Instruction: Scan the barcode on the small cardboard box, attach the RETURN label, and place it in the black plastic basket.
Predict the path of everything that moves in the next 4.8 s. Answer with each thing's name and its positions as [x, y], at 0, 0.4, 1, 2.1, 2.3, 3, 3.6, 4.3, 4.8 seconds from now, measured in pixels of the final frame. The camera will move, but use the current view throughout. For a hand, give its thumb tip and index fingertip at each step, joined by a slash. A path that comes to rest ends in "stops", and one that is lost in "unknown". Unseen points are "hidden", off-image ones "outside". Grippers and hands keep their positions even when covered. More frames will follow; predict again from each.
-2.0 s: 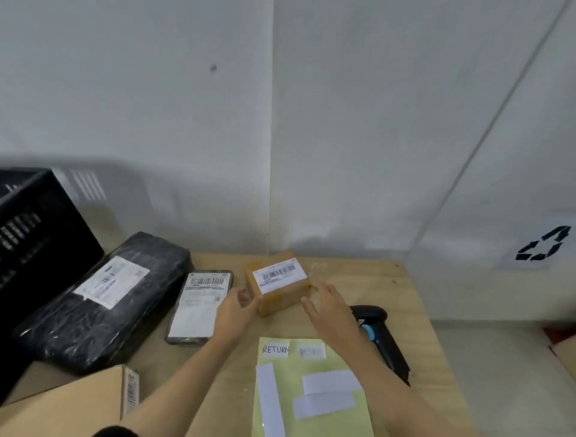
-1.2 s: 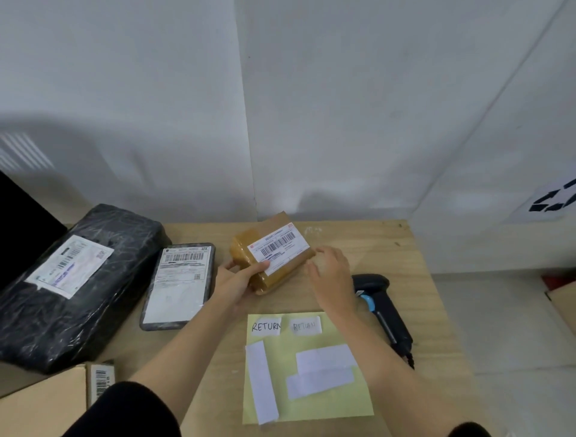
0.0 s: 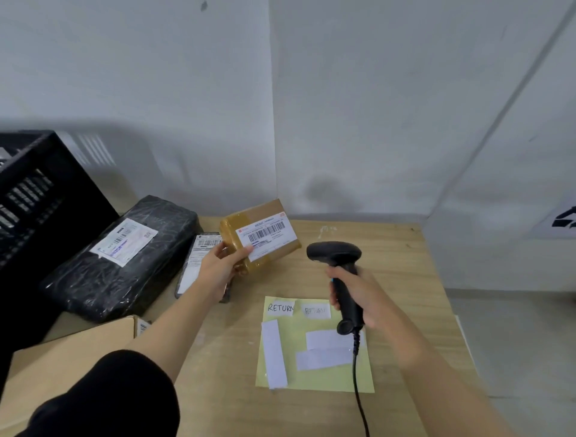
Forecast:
small taped cardboard box: [261, 236] [259, 246] [251, 239] [246, 235] [248, 237] [288, 252] [279, 252] [258, 244] [268, 254]
black barcode scanner: [342, 279] [304, 276] [304, 274] [304, 276] [312, 277] [378, 299] stops
left hand: [251, 247]/[240, 240] [250, 259]/[242, 249] [242, 252]/[233, 241] [237, 246]/[226, 235] [238, 247]/[229, 239] [274, 262]/[269, 258] [265, 261]/[254, 257] [248, 255]/[238, 250] [258, 259]/[239, 258]
right hand: [323, 272]/[327, 278] [288, 271]/[296, 280] [291, 271]/[299, 283] [290, 274]/[300, 287] [299, 272]/[307, 270] [371, 285]/[384, 297] [308, 296]/[317, 296] [295, 296]/[296, 297] [291, 305]/[293, 305]

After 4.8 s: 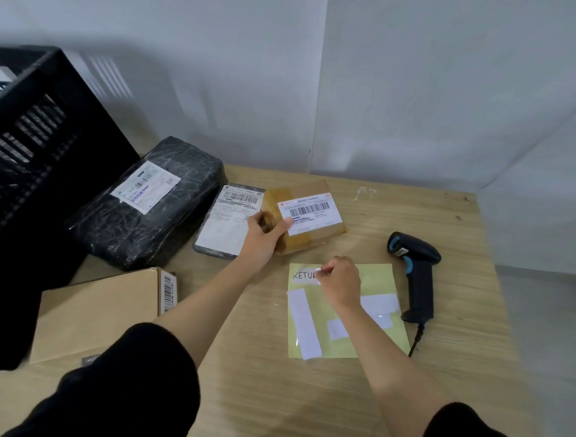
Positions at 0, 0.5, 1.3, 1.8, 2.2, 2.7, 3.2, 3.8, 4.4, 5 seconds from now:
small RETURN label with black lettering: [306, 275] [307, 273] [309, 275] [306, 275] [306, 273] [308, 272] [316, 273] [307, 207] [303, 196] [302, 197]
yellow backing sheet: [346, 311] [346, 311] [347, 309] [347, 310] [345, 307] [347, 308] [337, 316] stops
left hand: [290, 219]/[267, 215] [266, 247]/[274, 261] [294, 265]/[294, 270] [291, 268]/[291, 272] [289, 269]/[292, 272] [290, 267]/[293, 271] [288, 268]/[289, 273] [291, 199]/[286, 196] [291, 193]/[294, 191] [292, 197]/[290, 195]
right hand: [320, 271]/[322, 270] [322, 270]/[323, 271] [320, 275]/[324, 276] [314, 274]/[318, 277] [316, 271]/[320, 276] [323, 269]/[326, 275] [328, 270]/[331, 273] [313, 204]/[323, 209] [314, 192]/[317, 189] [315, 190]/[316, 190]

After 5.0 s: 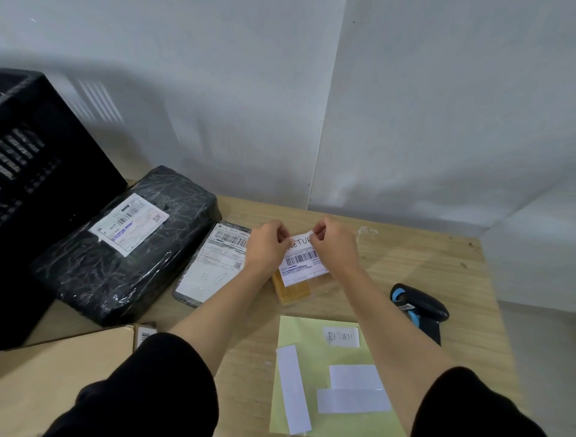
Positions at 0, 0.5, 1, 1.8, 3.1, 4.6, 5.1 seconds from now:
small taped cardboard box: [301, 268] [301, 268] [297, 267] [305, 265] outside outside outside
small RETURN label with black lettering: [301, 241] [302, 241] [303, 241] [302, 241] outside hidden outside
left hand: [290, 239]/[288, 238] [290, 241]/[288, 235] [290, 263]/[277, 230] [289, 261]/[269, 228] outside outside [196, 269]/[179, 255]
right hand: [315, 233]/[315, 232] [316, 236]/[321, 229] [284, 240]/[321, 231] [320, 241]/[332, 234] outside outside [264, 288]/[266, 281]

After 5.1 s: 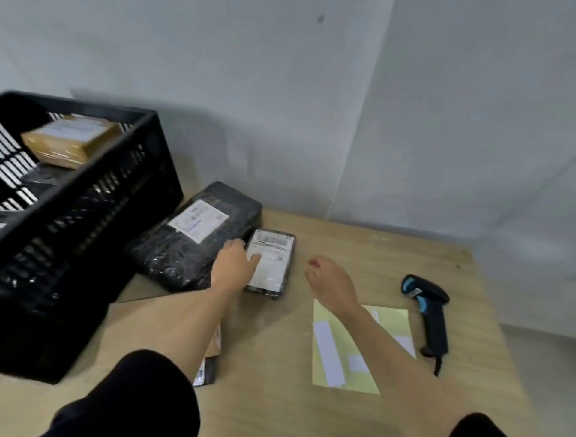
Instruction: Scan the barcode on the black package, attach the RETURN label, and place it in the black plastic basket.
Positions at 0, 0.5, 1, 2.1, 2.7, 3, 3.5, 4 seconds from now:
black barcode scanner: [431, 314] [431, 314] [428, 310] [352, 283] [357, 280] [358, 281] [381, 297] [420, 313]
small flat black package with white shipping label: [268, 261] [293, 260] [327, 265] [300, 262] [301, 262] [302, 263] [309, 259] [336, 259]
left hand: [258, 251]/[242, 243] [295, 271]/[273, 269] [326, 283]/[311, 270] [293, 286]/[286, 269] [293, 285]/[286, 268] [294, 285]/[287, 268] [301, 280]/[296, 267] [326, 276]/[319, 266]
right hand: [309, 267]/[308, 265] [314, 277]/[314, 275] [425, 308]/[449, 320] [347, 285]/[349, 288] [350, 282]/[352, 290] [352, 285]/[353, 295] [369, 289]/[379, 287] [415, 301]/[424, 312]

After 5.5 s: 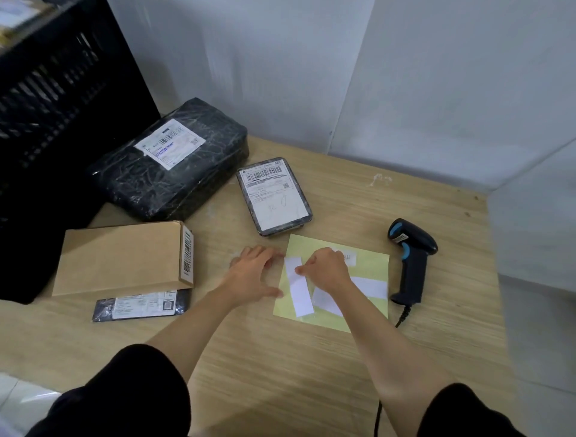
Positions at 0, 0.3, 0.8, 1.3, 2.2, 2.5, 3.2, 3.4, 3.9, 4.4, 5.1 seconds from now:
long RETURN label with pink lettering: [299, 287] [303, 285] [309, 280] [312, 279] [323, 274] [324, 274] [323, 266] [322, 265] [331, 266] [331, 262] [332, 250]
blank white paper strip: [329, 303] [338, 309] [344, 319] [343, 319] [335, 309] stops
left hand: [283, 293]/[284, 253] [284, 293]/[293, 247] [285, 293]/[295, 243] [284, 292]/[296, 242] [283, 294]/[297, 243] [282, 295]/[298, 243] [282, 296]/[295, 243] [280, 294]/[289, 245] [305, 229]/[311, 240] [292, 272]/[301, 253] [295, 266]/[306, 253]
right hand: [296, 267]/[313, 273] [301, 265]/[321, 265] [307, 260]/[321, 263] [311, 258]/[321, 260] [316, 254]/[319, 256] [320, 256]/[328, 252] [322, 242]/[319, 247] [319, 239]/[319, 250] [330, 239]/[336, 247] [329, 237]/[346, 246] [330, 227]/[341, 238]

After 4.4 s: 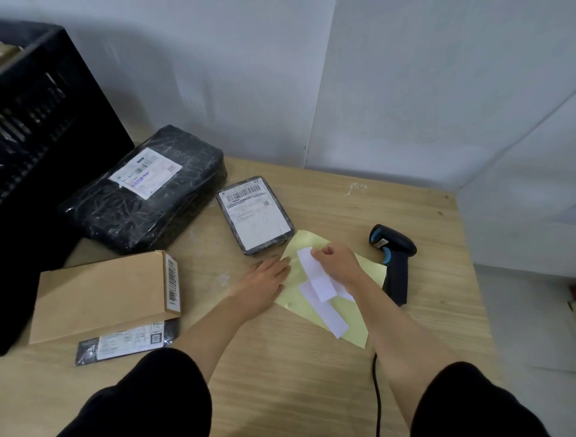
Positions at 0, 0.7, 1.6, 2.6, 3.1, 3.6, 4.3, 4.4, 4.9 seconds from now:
long RETURN label with pink lettering: [317, 274] [316, 262] [258, 197] [266, 199] [253, 211] [262, 223] stops
yellow backing sheet: [328, 287] [320, 297] stops
left hand: [280, 288]/[287, 268] [283, 282]/[293, 267] [246, 193]/[243, 186] [221, 193]/[219, 182] [230, 202]/[229, 198] [238, 229]/[236, 224] [237, 227]/[232, 221] [238, 228]/[230, 219] [235, 229]/[225, 228]
right hand: [313, 250]/[330, 257] [313, 240]/[324, 249] [301, 180]/[300, 199] [271, 195]/[273, 187] [264, 213]/[264, 207] [284, 214]/[285, 207] [284, 213]/[284, 208] [284, 213]/[285, 208] [286, 211]/[289, 207]

